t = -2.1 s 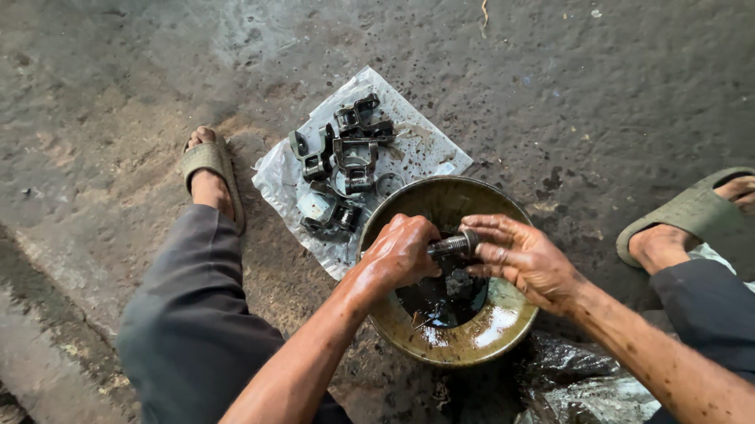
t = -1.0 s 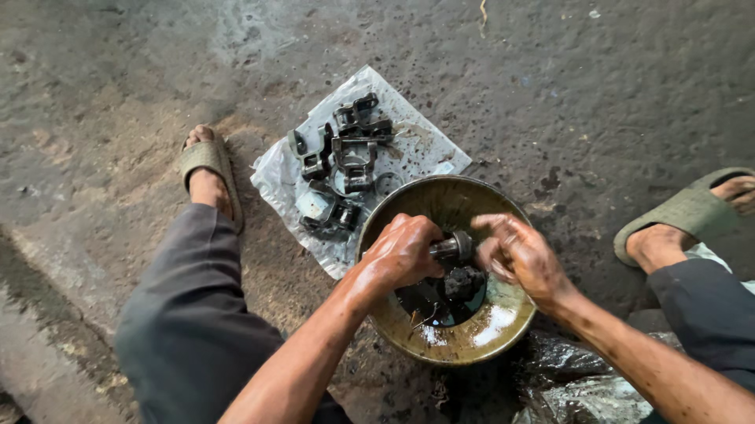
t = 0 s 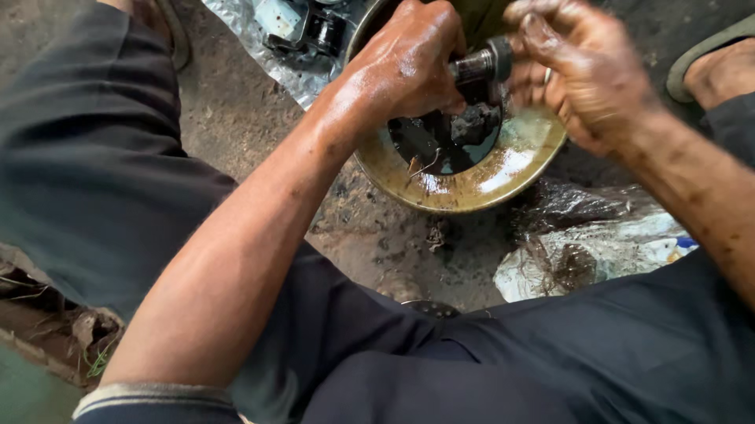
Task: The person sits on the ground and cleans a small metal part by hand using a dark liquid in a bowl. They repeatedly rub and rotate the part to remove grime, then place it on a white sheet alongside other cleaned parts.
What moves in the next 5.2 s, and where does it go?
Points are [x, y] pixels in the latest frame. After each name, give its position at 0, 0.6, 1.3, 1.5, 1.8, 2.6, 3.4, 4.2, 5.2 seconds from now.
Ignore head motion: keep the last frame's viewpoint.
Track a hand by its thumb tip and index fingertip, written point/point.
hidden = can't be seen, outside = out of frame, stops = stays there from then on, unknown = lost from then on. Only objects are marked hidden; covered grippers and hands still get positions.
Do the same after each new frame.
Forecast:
threaded metal bolt with nut: [480, 65] [465, 105] [465, 116] [462, 119] [461, 119] [464, 121] [466, 121] [464, 124] [460, 128]
left hand: [457, 106]/[455, 47] [447, 136]/[443, 96] [447, 151]/[449, 115] [448, 150]/[449, 118] [448, 150]/[451, 119] [446, 153]/[446, 122] [445, 158]/[448, 123] stops
right hand: [536, 50]/[522, 31] [501, 109]/[489, 79] [545, 54]/[499, 83] [497, 116]/[482, 71] [528, 66]/[489, 92] [510, 111]/[492, 80] [508, 113]/[489, 94] [506, 107]/[490, 79] [499, 112]/[480, 94]

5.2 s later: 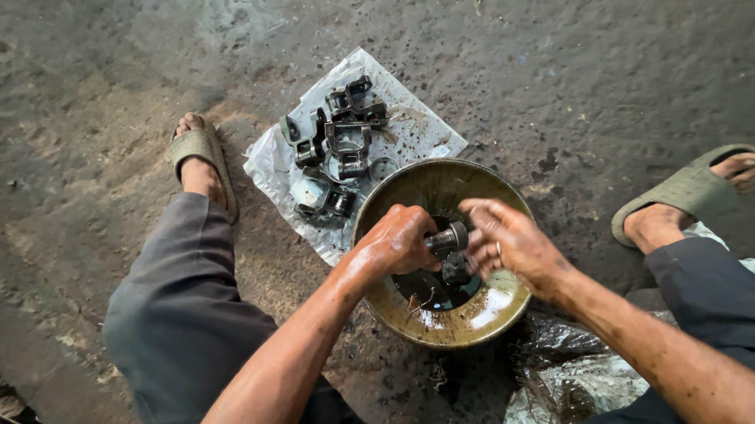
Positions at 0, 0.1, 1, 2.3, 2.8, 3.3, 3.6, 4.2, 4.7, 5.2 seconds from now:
threaded metal bolt with nut: [446, 239] [443, 241] [451, 243] [452, 245] [459, 240] [459, 239] [462, 230] [468, 226] [470, 227] [459, 238]
left hand: [436, 266]/[437, 239] [430, 268]/[432, 241] [432, 272]/[436, 245] [441, 272]/[440, 246] [447, 264]/[449, 236] [446, 263]/[450, 235] [451, 255]/[448, 234] [452, 255]/[454, 233] [451, 259]/[449, 236] [450, 266]/[449, 241]
right hand: [478, 226]/[461, 213] [480, 240]/[461, 225] [486, 254]/[477, 229] [488, 221]/[474, 205] [495, 214]/[469, 208] [489, 219]/[481, 197] [482, 225]/[479, 200] [504, 215]/[484, 208] [502, 231]/[487, 210] [503, 232]/[488, 199]

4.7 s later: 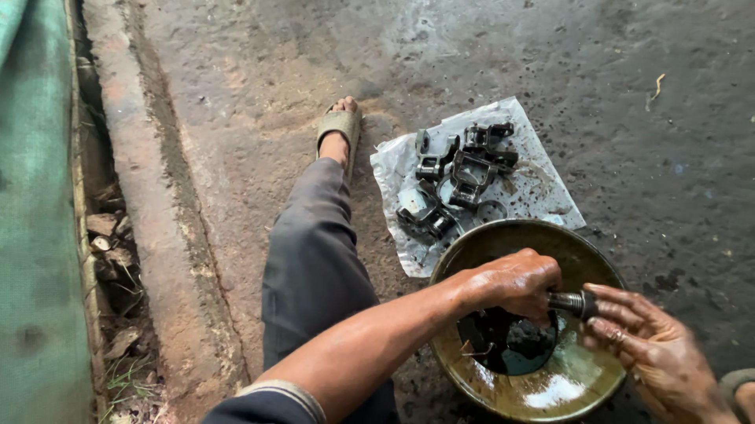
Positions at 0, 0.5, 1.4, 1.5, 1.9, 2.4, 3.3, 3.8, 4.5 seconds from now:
threaded metal bolt with nut: [571, 303] [561, 307] [553, 304] [555, 303] [552, 302] [548, 302] [554, 304] [558, 306] [564, 305]
right hand: [603, 323]/[593, 296] [614, 322]/[607, 283] [572, 330]/[573, 296] [572, 329]/[574, 290] [569, 324]/[584, 273] [585, 297]/[561, 295] [581, 317]/[567, 294] [599, 323]/[584, 296] [597, 326]/[596, 310]

